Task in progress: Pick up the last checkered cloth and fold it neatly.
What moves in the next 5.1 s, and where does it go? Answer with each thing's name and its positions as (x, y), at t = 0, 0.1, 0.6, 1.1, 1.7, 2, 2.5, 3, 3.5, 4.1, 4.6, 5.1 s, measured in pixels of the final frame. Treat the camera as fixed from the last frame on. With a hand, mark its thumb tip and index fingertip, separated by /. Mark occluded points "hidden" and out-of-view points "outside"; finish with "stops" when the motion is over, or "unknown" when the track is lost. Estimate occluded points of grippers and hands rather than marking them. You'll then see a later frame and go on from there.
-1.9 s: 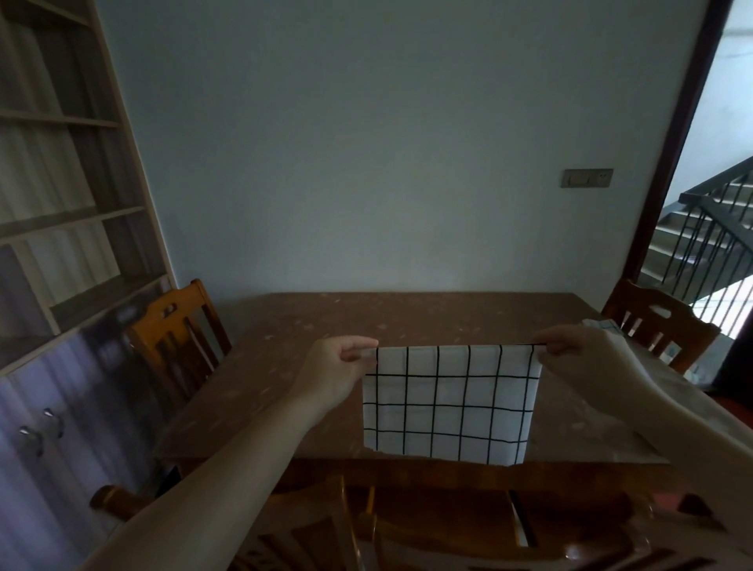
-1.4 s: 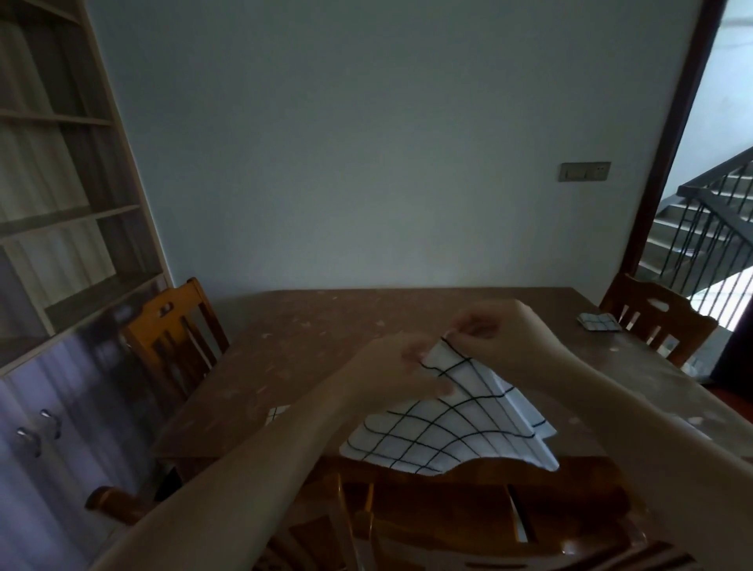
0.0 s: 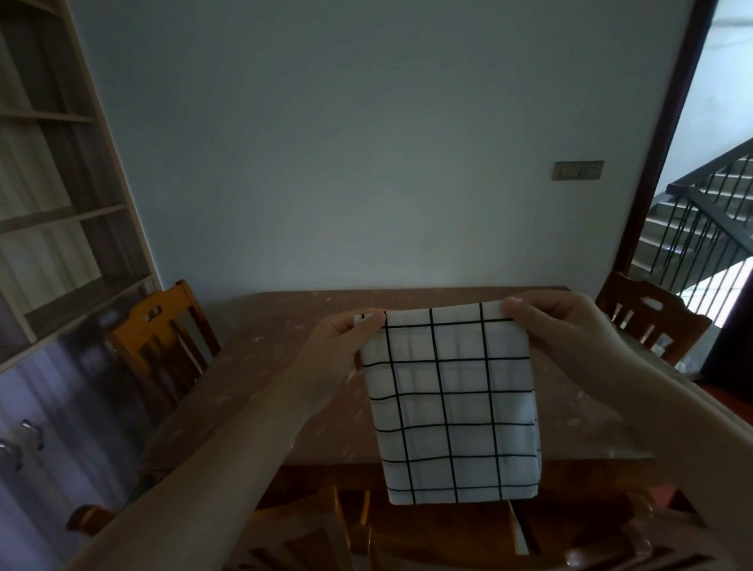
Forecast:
white checkered cloth: (453, 404) (450, 405) (429, 410) (478, 392) (448, 380) (440, 382) (463, 414) (436, 439) (440, 446) (458, 395) (448, 416) (446, 423)
left hand: (383, 313)/(403, 322) (378, 310)/(399, 318) (408, 301)/(438, 312) (404, 359)/(407, 383) (392, 350)/(401, 362) (382, 359)/(395, 361) (374, 359)/(394, 366) (439, 347)/(447, 316) (453, 351)/(460, 296) (427, 360)/(434, 343) (421, 333)/(423, 341) (453, 311)/(448, 336)
right hand: (506, 303)/(492, 320) (504, 307)/(495, 319) (448, 315)/(449, 311) (475, 242)/(510, 278) (511, 358)/(469, 369) (473, 392)/(458, 379) (513, 384)/(508, 402) (445, 386)/(438, 342) (442, 375)/(441, 353) (492, 325)/(496, 319) (490, 331)/(475, 332) (451, 369)/(458, 382)

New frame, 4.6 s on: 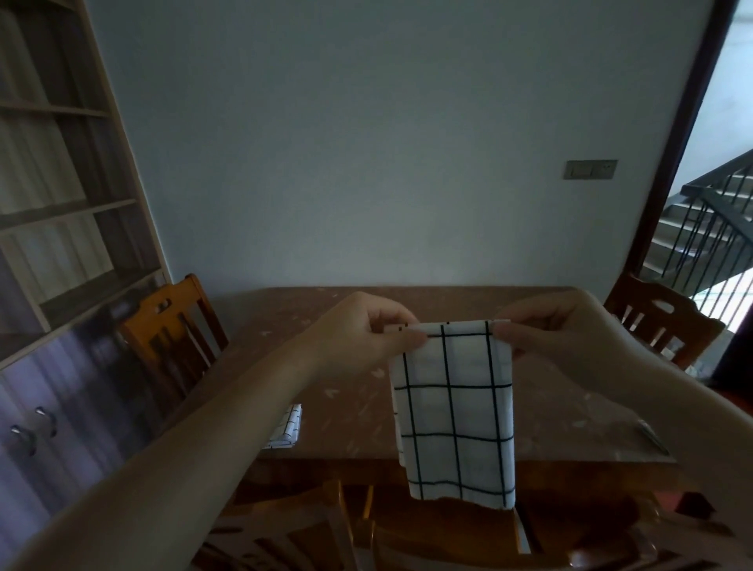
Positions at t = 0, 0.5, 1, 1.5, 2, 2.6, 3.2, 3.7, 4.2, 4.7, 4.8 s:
white checkered cloth: (454, 412) (452, 418) (430, 407) (467, 352) (480, 378) (468, 363) (490, 404) (456, 369) (342, 393) (70, 412) (52, 415)
left hand: (428, 330)/(430, 337) (461, 307)/(455, 332) (464, 294)/(450, 313) (434, 343)/(440, 342) (413, 339)/(435, 346) (440, 363)/(451, 343) (466, 362)/(483, 359) (423, 317)/(417, 348) (331, 406)/(330, 390) (37, 441)/(44, 433) (7, 428)/(16, 430)
right hand: (498, 328)/(483, 329) (458, 365)/(464, 379) (453, 410)/(445, 409) (491, 347)/(481, 353) (517, 352)/(523, 371) (534, 351)/(535, 371) (466, 332)/(481, 362) (485, 340)/(493, 365) (362, 396)/(362, 404) (63, 443)/(65, 448) (54, 435)/(56, 436)

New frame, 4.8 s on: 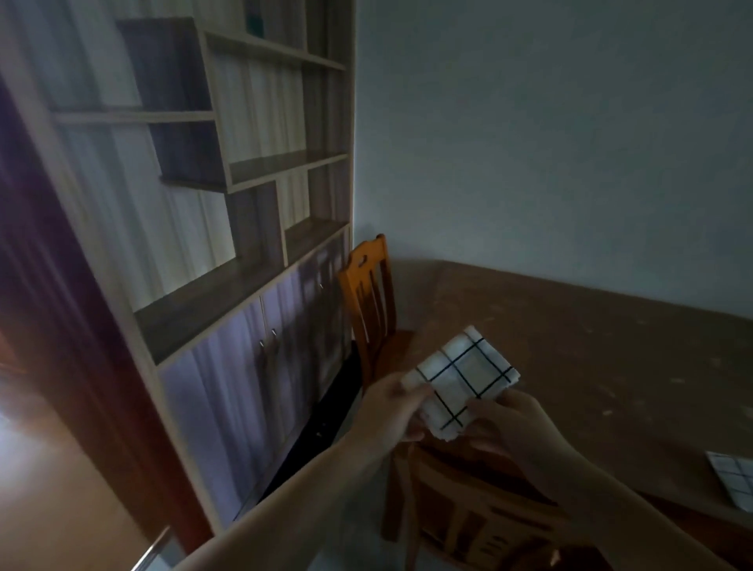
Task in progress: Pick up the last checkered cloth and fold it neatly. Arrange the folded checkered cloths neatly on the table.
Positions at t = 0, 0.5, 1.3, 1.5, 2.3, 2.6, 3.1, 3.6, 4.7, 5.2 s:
white checkered cloth: (460, 380) (428, 327) (445, 309) stops
folded white checkered cloth: (516, 418) (516, 418) (516, 418) (516, 418) (516, 418) (516, 418) (516, 418) (516, 418) (499, 416) (502, 417)
left hand: (434, 384)/(435, 387) (411, 341)/(413, 345) (433, 314)/(433, 308) (436, 312)/(435, 309) (438, 312)/(438, 308) (435, 310)/(435, 307) (468, 310)/(467, 293) (498, 391)/(497, 372) (481, 422)/(476, 424) (542, 376)/(531, 361)
right hand: (468, 402)/(464, 403) (431, 351)/(427, 350) (457, 315)/(456, 313) (457, 314)/(457, 314) (445, 314)/(452, 308) (442, 311)/(449, 307) (486, 317)/(504, 305) (529, 390)/(542, 375) (518, 428)/(515, 427) (610, 392)/(612, 393)

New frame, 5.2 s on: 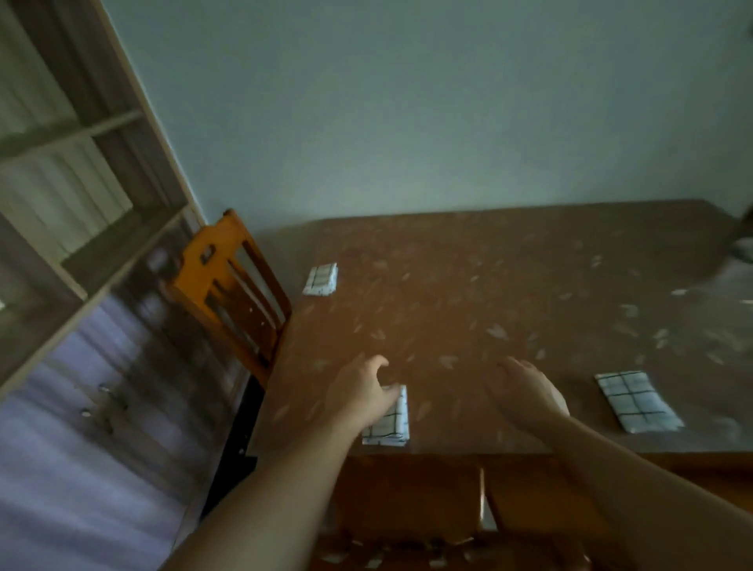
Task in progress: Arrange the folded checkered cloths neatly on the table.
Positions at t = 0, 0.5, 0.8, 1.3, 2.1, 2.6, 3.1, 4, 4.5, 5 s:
folded white checkered cloth: (638, 401) (638, 401) (638, 401) (638, 401) (608, 408) stops
left hand: (400, 380)/(389, 359) (574, 414)/(545, 379) (645, 431)/(610, 401) (624, 422)/(604, 421) (603, 427)/(586, 425) (631, 390)/(606, 382) outside outside outside outside
right hand: (479, 373)/(485, 366) (717, 430)/(721, 402) outside (692, 413)/(707, 432) (644, 420)/(660, 427) (688, 390)/(679, 397) outside outside outside outside

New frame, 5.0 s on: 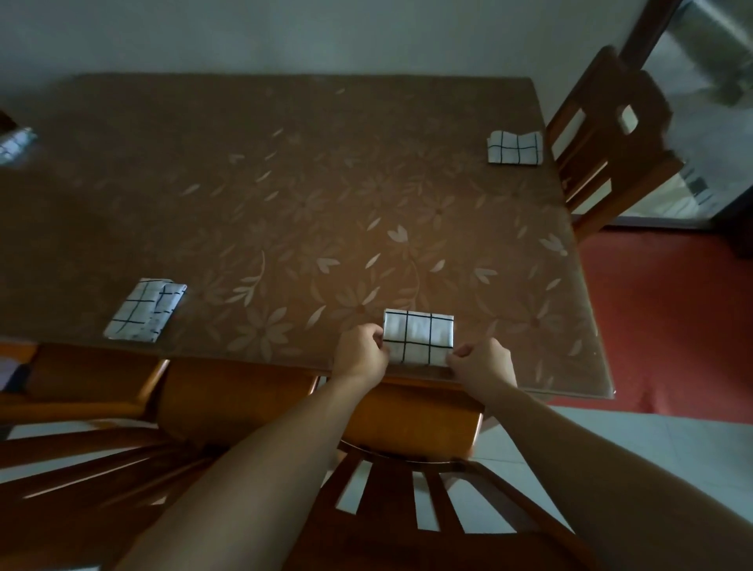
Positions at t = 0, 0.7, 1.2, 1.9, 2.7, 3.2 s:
left hand: (384, 344)/(387, 345) (600, 324)/(552, 274) outside (657, 89)/(618, 84) (544, 144)/(516, 152) (533, 156)/(519, 165)
right hand: (454, 358)/(450, 371) (731, 306)/(722, 281) outside (731, 52)/(712, 38) (563, 107)/(544, 112) (524, 134)/(523, 142)

